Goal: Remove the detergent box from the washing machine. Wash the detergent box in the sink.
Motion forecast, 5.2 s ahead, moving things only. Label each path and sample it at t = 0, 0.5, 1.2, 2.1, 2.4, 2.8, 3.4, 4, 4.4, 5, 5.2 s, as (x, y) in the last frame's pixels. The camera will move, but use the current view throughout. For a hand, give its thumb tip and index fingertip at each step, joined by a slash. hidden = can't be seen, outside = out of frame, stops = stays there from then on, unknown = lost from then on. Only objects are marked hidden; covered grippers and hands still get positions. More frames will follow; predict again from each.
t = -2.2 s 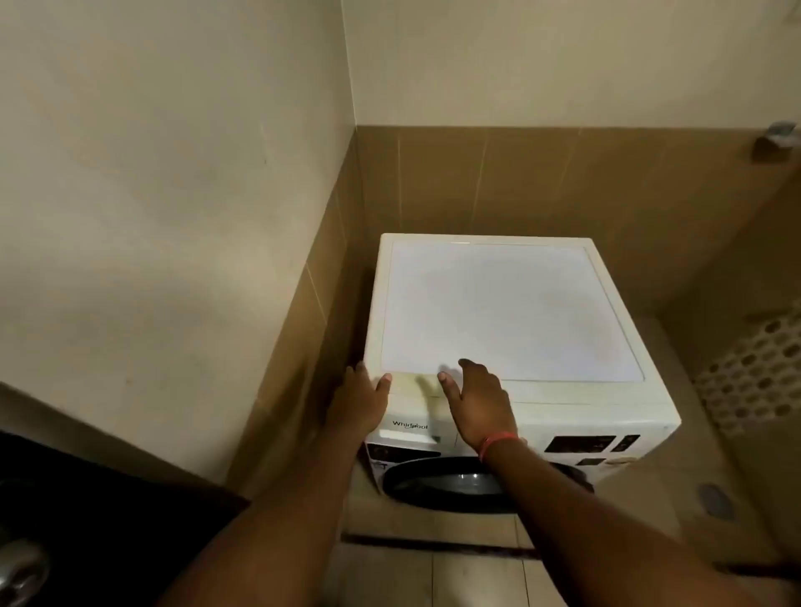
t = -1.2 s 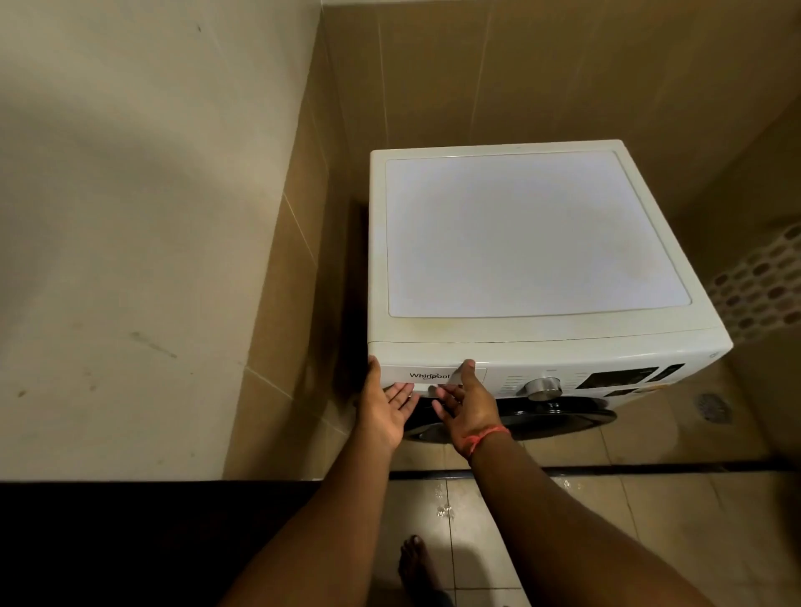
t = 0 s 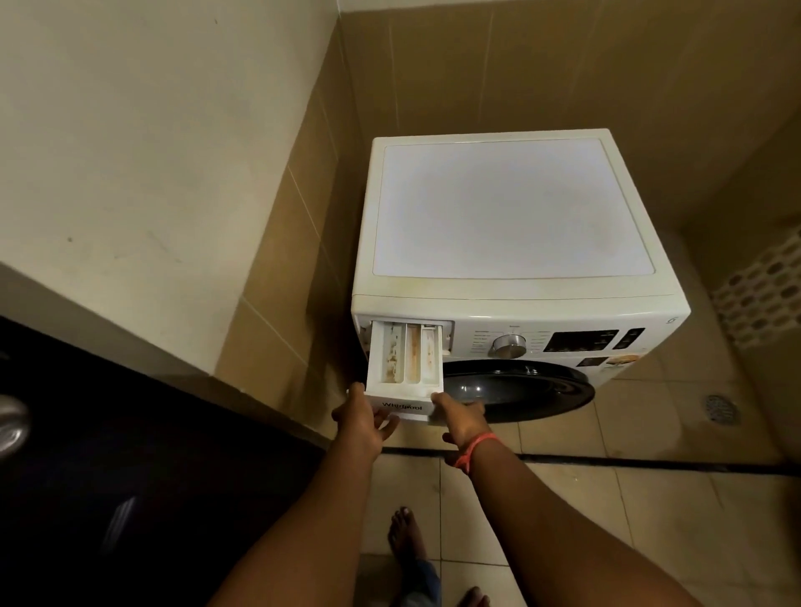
white plastic detergent drawer: (405, 359) (406, 365) (404, 359) (401, 366) (404, 379) (401, 406) (456, 413) (581, 392) (733, 493) outside outside
left hand: (366, 385)/(369, 395) (358, 381)/(330, 382) (378, 361)/(373, 337) (373, 373)/(379, 345) (372, 395)/(376, 365) (372, 433)/(371, 402) (418, 435)/(420, 392) (535, 374)/(542, 365) (648, 402)/(629, 395) outside outside
right hand: (431, 398)/(464, 405) (436, 393)/(463, 372) (395, 363)/(412, 325) (399, 380)/(412, 335) (396, 403)/(410, 356) (407, 435)/(415, 383) (494, 433)/(486, 427) (605, 442)/(596, 431) (731, 540)/(728, 528) outside outside

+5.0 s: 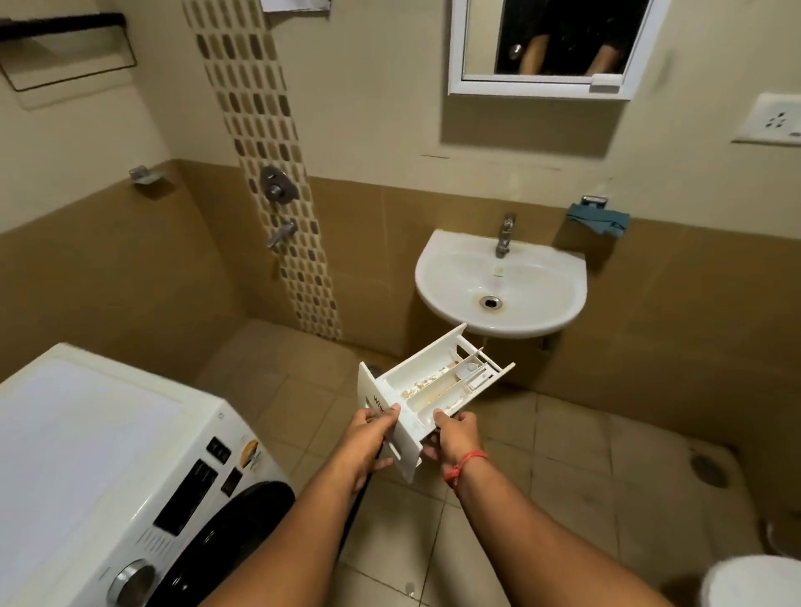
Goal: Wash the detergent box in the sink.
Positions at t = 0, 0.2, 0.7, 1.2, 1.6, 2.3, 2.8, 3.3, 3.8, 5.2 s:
white plastic detergent drawer: (431, 389) (470, 349) (505, 273) (504, 266) (505, 274) (501, 276) stops
left hand: (399, 406)/(390, 413) (442, 360)/(439, 369) (473, 281)/(466, 280) (476, 260)/(470, 262) (478, 267)/(470, 265) (477, 260)/(467, 267) (475, 260)/(467, 263) (475, 262)/(465, 255) stops
right hand: (432, 416)/(441, 415) (465, 372)/(472, 373) (489, 292)/(489, 293) (507, 279)/(503, 284) (525, 245)/(525, 250) (514, 222)/(513, 223) (509, 254)/(505, 248) (489, 277)/(494, 276) (503, 291)/(512, 292) (497, 250)/(492, 251)

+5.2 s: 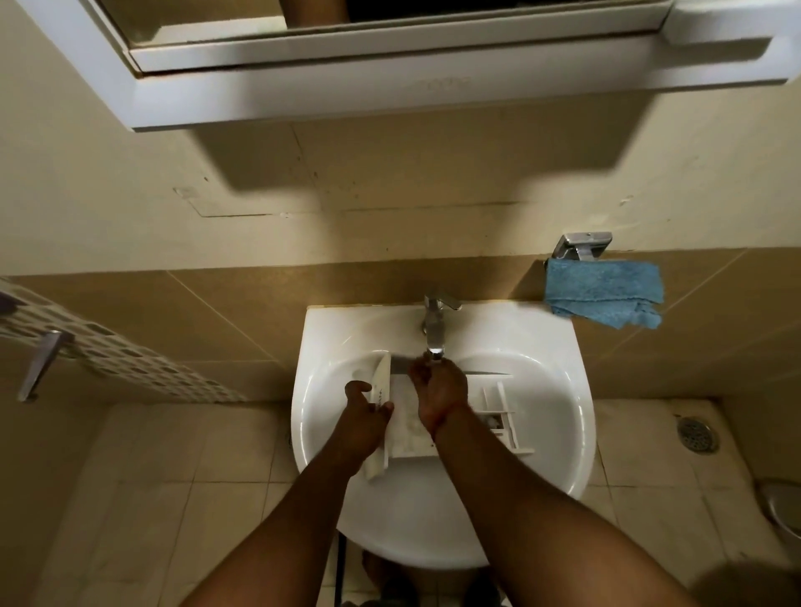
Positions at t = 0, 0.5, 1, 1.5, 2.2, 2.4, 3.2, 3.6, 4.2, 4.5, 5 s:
white plastic detergent drawer: (441, 417) (441, 417) (443, 417) (443, 418) (443, 417) (443, 416) (444, 418) (435, 417) (417, 424) (416, 430) (409, 433)
left hand: (389, 403)/(370, 386) (387, 404)/(368, 390) (388, 405)/(370, 388) (388, 404)/(369, 391) (389, 404)/(369, 396) (390, 404)/(371, 396) (388, 405)/(369, 397) (384, 412)/(364, 395) (381, 438)/(350, 418) (372, 448)/(346, 420) (336, 422)/(317, 404)
right hand: (425, 363)/(417, 357) (443, 429)/(465, 413) (387, 406)/(398, 391) (416, 430)/(408, 402) (460, 432)/(472, 401) (403, 427)/(406, 404) (452, 418)/(454, 396) (496, 430)/(508, 414) (418, 444)/(408, 450) (409, 469)/(413, 460) (424, 463)/(445, 440)

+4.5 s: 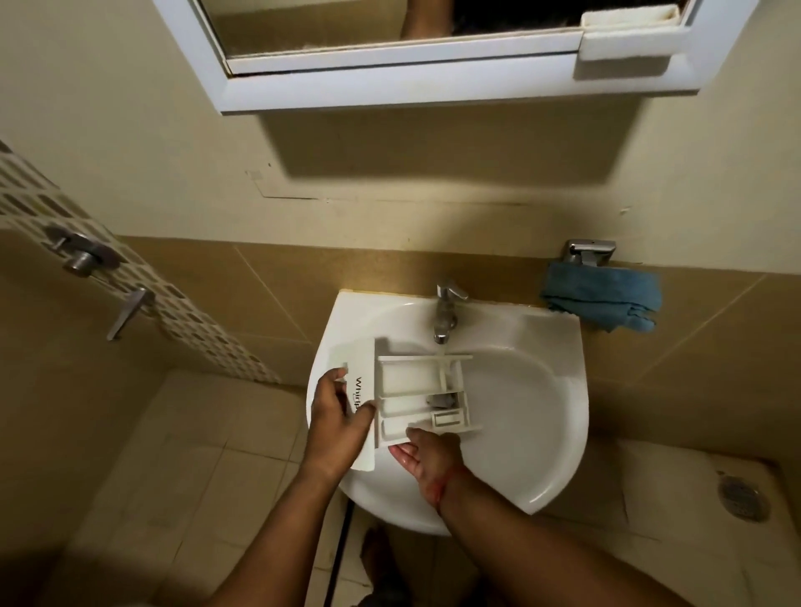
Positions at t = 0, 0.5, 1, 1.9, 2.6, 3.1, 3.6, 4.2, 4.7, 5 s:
white plastic detergent drawer: (412, 399) (404, 398) (408, 383) (431, 378) (436, 377) (438, 378) (437, 378) (435, 377) (432, 386) (435, 394)
left hand: (369, 403)/(350, 374) (342, 376)/(330, 360) (349, 371)/(352, 367) (408, 387)/(411, 356) (408, 385)/(411, 357) (408, 387)/(410, 357) (408, 384)/(408, 356) (408, 383)/(408, 355) (407, 388)/(402, 370) (411, 397)/(405, 383)
right hand: (402, 435)/(408, 431) (414, 428)/(437, 413) (443, 401)/(466, 373) (441, 363)/(434, 342) (442, 398)/(449, 364) (431, 408)/(443, 392) (428, 394)/(439, 375) (427, 394)/(441, 351) (468, 420)/(476, 419) (483, 420)/(478, 428)

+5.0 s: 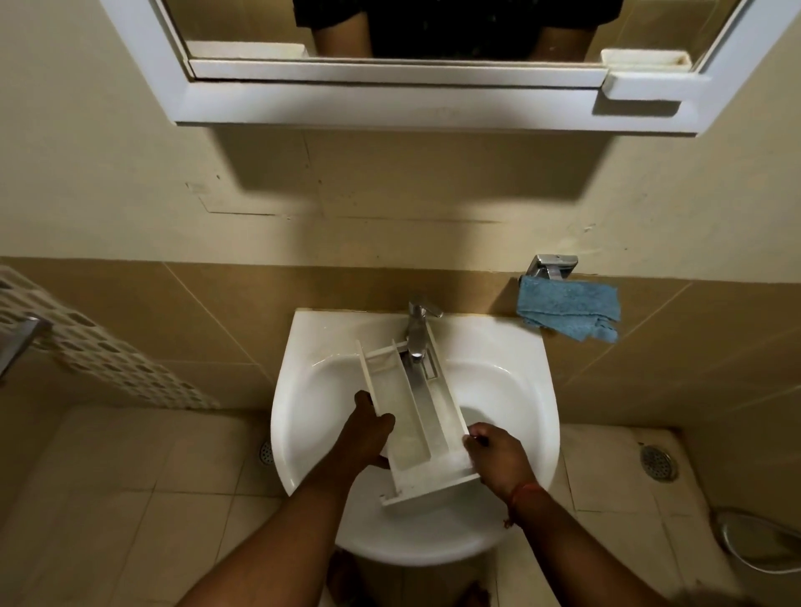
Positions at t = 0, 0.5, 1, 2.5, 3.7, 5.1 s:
white plastic detergent drawer: (414, 417) (429, 433) (452, 436) (388, 417) (394, 420) (401, 415)
left hand: (391, 423)/(381, 408) (394, 440)/(393, 429) (425, 464)/(434, 453) (362, 424)/(364, 380) (357, 423)/(355, 377) (366, 412)/(361, 357)
right hand: (466, 438)/(461, 446) (478, 420)/(476, 428) (474, 376)/(482, 371) (413, 375)/(409, 376) (421, 424)/(428, 396) (383, 419)/(386, 397)

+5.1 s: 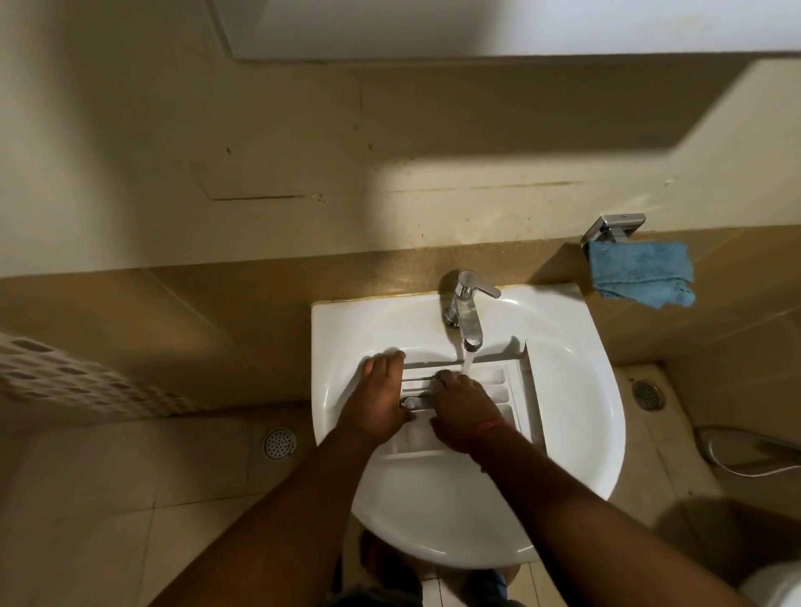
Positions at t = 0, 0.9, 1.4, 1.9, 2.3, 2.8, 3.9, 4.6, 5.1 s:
white plastic detergent drawer: (461, 408) (461, 405) (472, 401) (469, 406) (462, 406) (461, 404) (461, 401) (537, 407) (529, 438)
left hand: (419, 410)/(403, 350) (423, 409)/(402, 352) (423, 389)/(412, 340) (426, 408)/(410, 347) (423, 408)/(405, 348) (422, 409)/(398, 346) (412, 407)/(390, 356) (446, 393)/(456, 400) (475, 413)/(476, 422)
right hand: (440, 415)/(435, 389) (475, 406)/(449, 392) (425, 384)/(431, 347) (451, 390)/(453, 376) (477, 365)/(462, 371) (442, 395)/(448, 363) (522, 393)/(525, 379) (556, 430)/(585, 354) (563, 478)/(542, 451)

